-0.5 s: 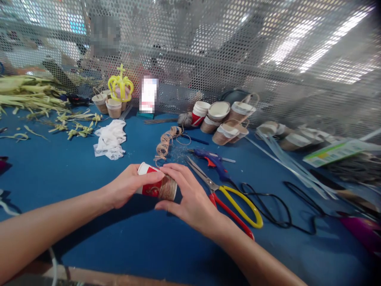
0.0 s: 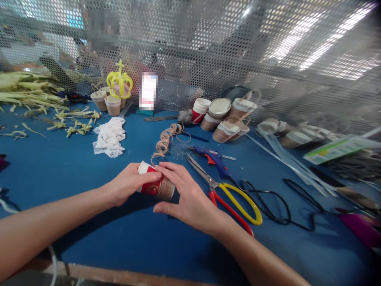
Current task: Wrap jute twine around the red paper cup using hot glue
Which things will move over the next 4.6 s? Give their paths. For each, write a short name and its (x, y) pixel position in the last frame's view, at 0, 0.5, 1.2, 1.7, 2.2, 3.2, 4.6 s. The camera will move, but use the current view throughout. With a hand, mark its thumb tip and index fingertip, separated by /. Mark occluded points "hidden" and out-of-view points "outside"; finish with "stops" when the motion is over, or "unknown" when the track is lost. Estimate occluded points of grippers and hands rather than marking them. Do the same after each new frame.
red paper cup partly wrapped in twine: (155, 184) (154, 180) (154, 181) (151, 171) (152, 171) stops
blue hot glue gun: (214, 159) (214, 159) (214, 159) (214, 159) (220, 144) (200, 186) (199, 191)
left hand: (163, 174)/(159, 178) (161, 174)/(158, 177) (161, 175)/(162, 178) (156, 173)/(152, 177) (156, 171)/(154, 176) (158, 171)/(165, 171) (158, 171)/(158, 175)
right hand: (152, 210)/(155, 169) (159, 188)/(162, 166) (165, 176)/(163, 167) (218, 156)/(219, 155) (213, 158)/(215, 158) (192, 192)/(187, 197) (195, 198)/(192, 203)

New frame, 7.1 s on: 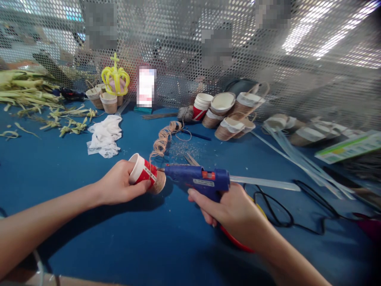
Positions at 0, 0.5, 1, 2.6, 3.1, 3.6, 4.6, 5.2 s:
blue hot glue gun: (201, 180) (200, 177) (204, 183) hidden hidden (199, 195) (208, 176) (223, 151)
left hand: (149, 183)/(147, 189) (148, 186)/(145, 191) (148, 184)/(149, 188) (152, 181)/(156, 182) (152, 179)/(157, 181) (152, 175)/(158, 177) (150, 178)/(152, 180) (149, 182)/(140, 188)
right hand: (188, 189)/(193, 199) (188, 188)/(194, 200) (190, 195)/(203, 212) unknown

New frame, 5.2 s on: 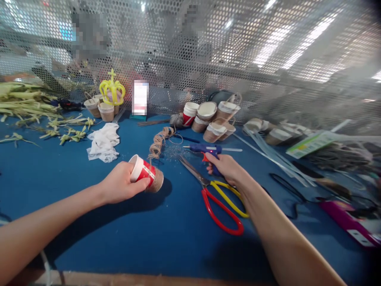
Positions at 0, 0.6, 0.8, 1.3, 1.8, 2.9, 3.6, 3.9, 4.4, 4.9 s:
red paper cup partly wrapped in twine: (146, 174) (147, 177) (148, 177) (150, 181) (150, 182) (149, 180) (149, 180) (150, 180) (141, 168) (141, 165)
left hand: (147, 181)/(140, 187) (149, 185)/(144, 191) (148, 186)/(145, 192) (153, 183)/(151, 185) (152, 180)/(152, 181) (151, 187)/(149, 188) (150, 191)/(146, 191) (152, 189)/(150, 188) (141, 156)/(149, 157) (139, 153)/(145, 156)
right hand: (205, 153)/(207, 162) (182, 156)/(178, 165) (153, 160)/(149, 169) (162, 157)/(162, 161) (164, 155)/(163, 161) (160, 163)/(158, 168) (157, 167)/(157, 171) (155, 167)/(157, 172) (165, 155)/(163, 158) (165, 159)/(165, 168)

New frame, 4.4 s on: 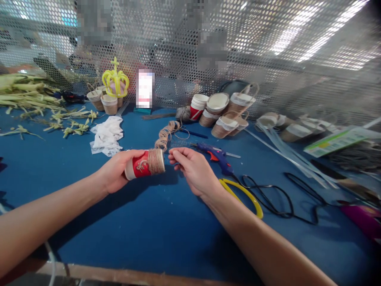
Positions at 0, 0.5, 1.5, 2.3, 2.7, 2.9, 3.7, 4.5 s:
red paper cup partly wrapped in twine: (145, 164) (145, 161) (145, 159) (151, 168) (161, 176) (162, 179) (161, 201) (158, 194)
bundle of jute twine: (166, 134) (166, 134) (166, 134) (166, 134) (168, 135) (170, 132) (163, 125) (160, 131)
left hand: (145, 151)/(154, 153) (144, 148)/(150, 151) (148, 149)/(152, 150) (157, 161)/(160, 165) (165, 181)/(158, 188) (165, 186)/(156, 191) (165, 206)/(160, 212) (163, 194)/(157, 202)
right hand: (171, 151)/(168, 154) (171, 156)/(171, 164) (159, 165)/(162, 160) (168, 176)/(172, 181) (163, 153)/(160, 164) (159, 147)/(159, 154) (162, 115)/(163, 121) (157, 154)/(153, 163)

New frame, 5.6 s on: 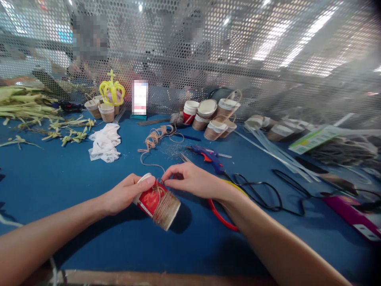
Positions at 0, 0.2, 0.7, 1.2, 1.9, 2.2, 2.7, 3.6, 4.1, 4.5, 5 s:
red paper cup partly wrapped in twine: (158, 202) (156, 203) (153, 192) (149, 179) (147, 171) (145, 170) (146, 170) (147, 171) (147, 172) stops
blue hot glue gun: (211, 156) (211, 156) (211, 156) (212, 153) (199, 177) (215, 163) (194, 181) (191, 186) (193, 180) (194, 180) (193, 175)
left hand: (157, 177)/(146, 201) (158, 180)/(150, 201) (154, 178)/(149, 197) (149, 172)/(145, 188) (145, 166)/(147, 180) (143, 162)/(146, 176) (146, 165)/(153, 178) (146, 165)/(153, 179) (146, 169)/(141, 186) (145, 172)/(137, 190) (144, 174)/(139, 191)
right hand: (166, 181)/(163, 184) (158, 172)/(155, 176) (205, 148)/(202, 152) (211, 161)/(211, 160) (187, 188)/(188, 195) (196, 174)/(195, 183) (184, 193)/(188, 197) (183, 193)/(186, 198) (185, 193)/(185, 193) (186, 194)/(190, 201) (186, 189)/(203, 206)

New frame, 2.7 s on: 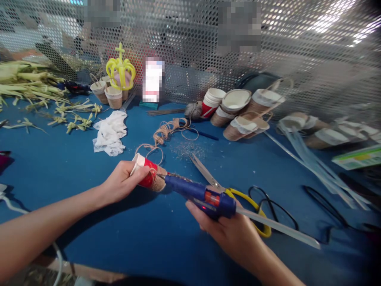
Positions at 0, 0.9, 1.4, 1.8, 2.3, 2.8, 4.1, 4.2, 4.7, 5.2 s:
blue hot glue gun: (205, 198) (200, 204) (204, 196) (205, 198) (205, 192) (208, 192) (204, 201) (202, 204) (202, 204) (198, 210)
left hand: (150, 168)/(157, 182) (150, 167)/(157, 182) (149, 172)/(143, 189) (148, 176)/(138, 193) (146, 178)/(140, 194) unknown
right hand: (190, 206)/(193, 208) (188, 205)/(191, 211) (191, 206)/(191, 205) (192, 208)/(195, 215) (193, 202)/(210, 226) (192, 200)/(206, 222) (195, 207)/(193, 208) (193, 209)/(193, 213) (191, 210)/(196, 215) (191, 213)/(197, 221)

